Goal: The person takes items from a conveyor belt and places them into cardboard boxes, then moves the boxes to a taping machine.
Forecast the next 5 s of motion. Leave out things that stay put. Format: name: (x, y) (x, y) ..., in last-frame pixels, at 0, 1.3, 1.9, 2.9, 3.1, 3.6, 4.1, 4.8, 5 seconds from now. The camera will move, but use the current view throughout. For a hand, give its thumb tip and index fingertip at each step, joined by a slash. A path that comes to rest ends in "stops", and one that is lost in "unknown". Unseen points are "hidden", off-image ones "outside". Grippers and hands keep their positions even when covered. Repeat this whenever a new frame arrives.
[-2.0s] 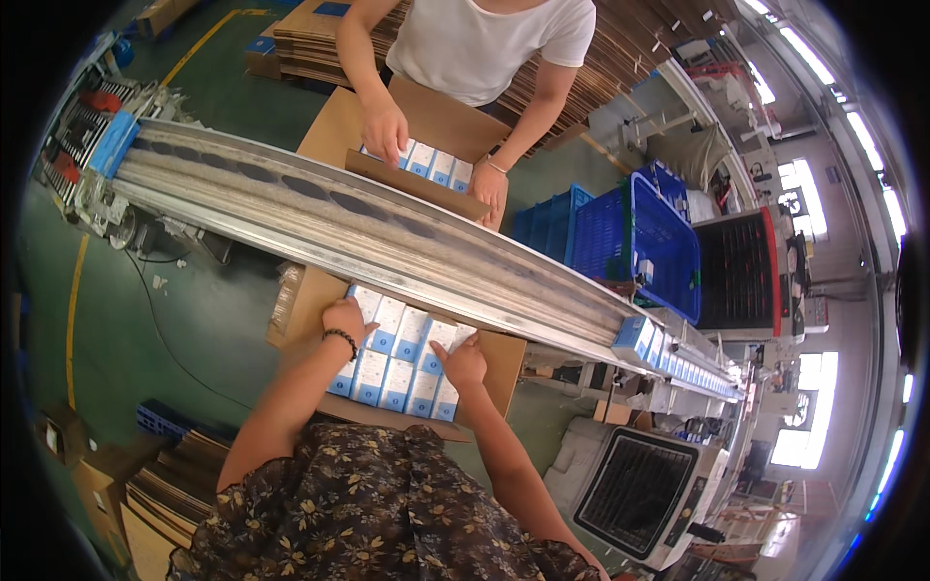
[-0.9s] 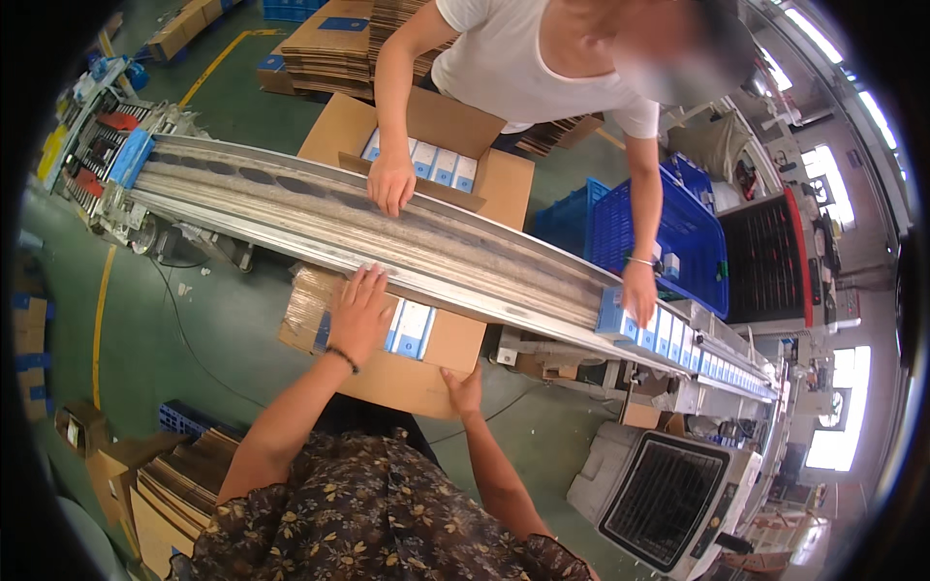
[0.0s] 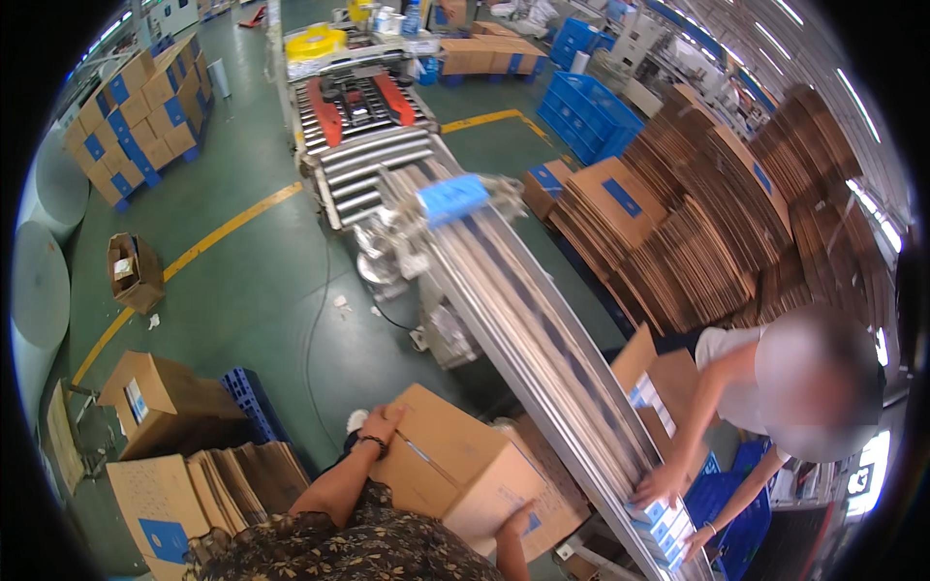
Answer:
brown cardboard carton: (456, 469) (380, 79) (359, 69) (326, 86) hidden hidden hidden hidden hidden
brown cardboard carton with blue label: (158, 517) (158, 517) (158, 517) (187, 513) (174, 502) (448, 546) outside outside (571, 572)
left hand: (398, 405)/(383, 404) (396, 138)/(402, 123) (243, 298)/(243, 303) (259, 505)/(225, 488) (235, 503)/(220, 479) outside outside (577, 531)/(609, 517) outside
right hand: (530, 498)/(517, 497) (416, 155)/(429, 168) (397, 140)/(393, 146) (368, 398)/(370, 390) (343, 421)/(344, 411) outside outside outside outside

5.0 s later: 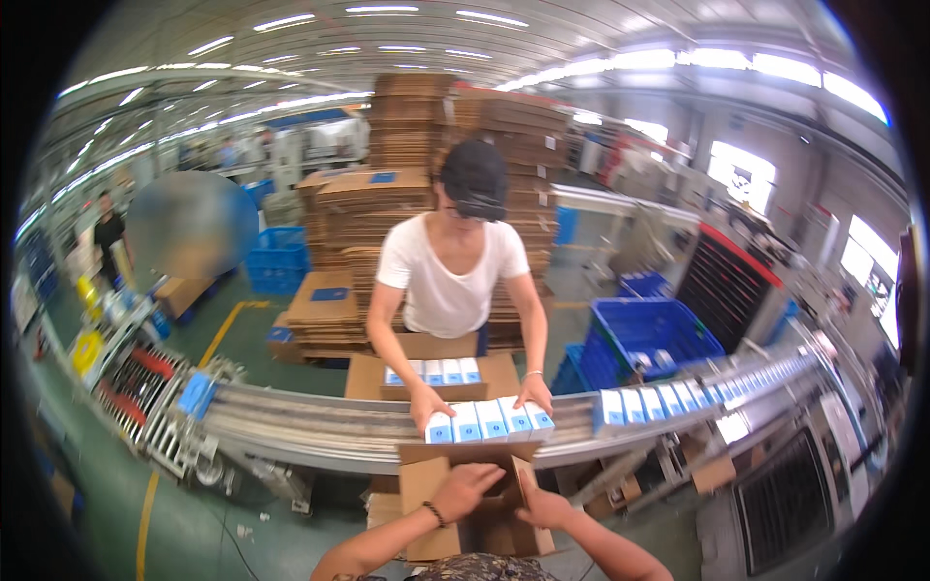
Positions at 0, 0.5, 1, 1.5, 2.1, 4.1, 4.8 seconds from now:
brown cardboard carton with blue label: (472, 504) (487, 500) (452, 522) (406, 526) (462, 513) (480, 513) (480, 513)
row of blue and white packs: hidden (621, 410) (621, 410) (621, 410) (621, 410) (471, 530) (466, 547)
left hand: (486, 488)/(497, 472) (513, 496)/(520, 484) (445, 525)/(442, 503) (315, 518)/(337, 534) (405, 524)/(398, 522) (448, 549)/(432, 552) (430, 563)/(423, 535)
right hand: (517, 513)/(529, 470) (524, 534)/(530, 511) (519, 526)/(510, 534) (497, 541)/(494, 541) (485, 539)/(487, 527) (554, 526)/(559, 512) (575, 524)/(576, 514)

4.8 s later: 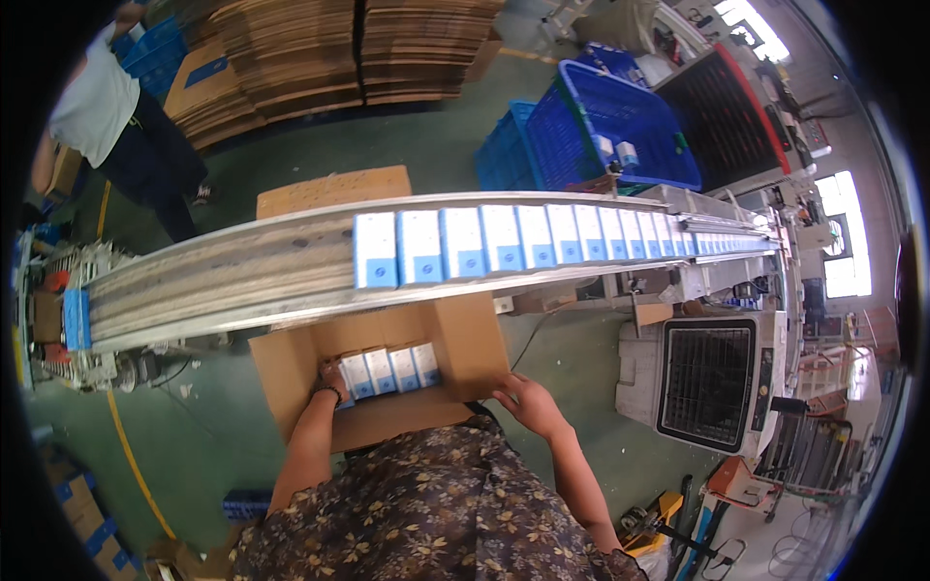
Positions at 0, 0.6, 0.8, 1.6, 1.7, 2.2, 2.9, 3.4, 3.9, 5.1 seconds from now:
row of blue and white packs: (461, 243) (388, 256) (344, 266) (346, 342) (354, 339) (386, 344) (419, 323) (442, 319) (463, 318) hidden
row of blue and white packs: hidden (478, 226) (478, 226) (478, 226) (478, 226) (478, 226) (478, 226) (478, 226) (478, 226) (574, 313)
left hand: (346, 394)/(334, 358) (332, 258)/(299, 247) (321, 256)/(284, 252) (352, 408)/(348, 390) (355, 401)/(355, 381) (380, 409)/(362, 381) (378, 344)/(344, 342) (397, 334)/(363, 325) (413, 322)/(394, 315) (532, 380)/(462, 318)
right hand: (501, 391)/(503, 375) (454, 247)/(494, 222) (425, 239)/(469, 213) (421, 383)/(435, 372) (411, 380)/(424, 372) (382, 379)/(403, 398) (404, 352)/(391, 342) (442, 335)/(469, 331) (468, 328)/(473, 315) (618, 314)/(632, 280)

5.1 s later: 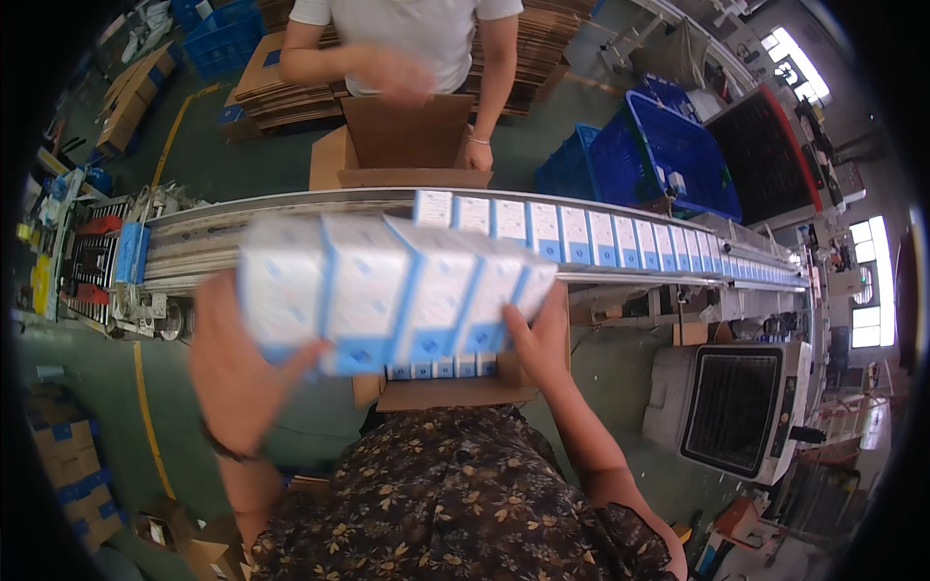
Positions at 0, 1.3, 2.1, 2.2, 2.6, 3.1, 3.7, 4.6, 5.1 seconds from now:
row of blue and white packs: (421, 298) (450, 365) (450, 365) (450, 365) (450, 365) (450, 365) (450, 365) hidden hidden
row of blue and white packs: (509, 225) (387, 226) (441, 313) (441, 313) (448, 317) (456, 317) (496, 316) stops
row of blue and white packs: (645, 245) (645, 245) (645, 245) (645, 245) (645, 245) (645, 245) (520, 222) (531, 371) (526, 366)
left hand: (321, 342)/(247, 274) (332, 235)/(304, 233) (412, 359)/(409, 345) (415, 353)/(411, 338) (427, 331)/(416, 316) (438, 303)/(434, 292) (378, 233)/(336, 231) (433, 385)/(420, 377) (608, 343)/(607, 329)
right hand: (494, 306)/(529, 273) (438, 226)/(487, 198) (479, 357)/(482, 344) (461, 351)/(463, 326) (474, 328)/(504, 304) (495, 333)/(502, 325) (485, 229)/(529, 197) (569, 369)/(570, 360) (699, 253)/(705, 247)

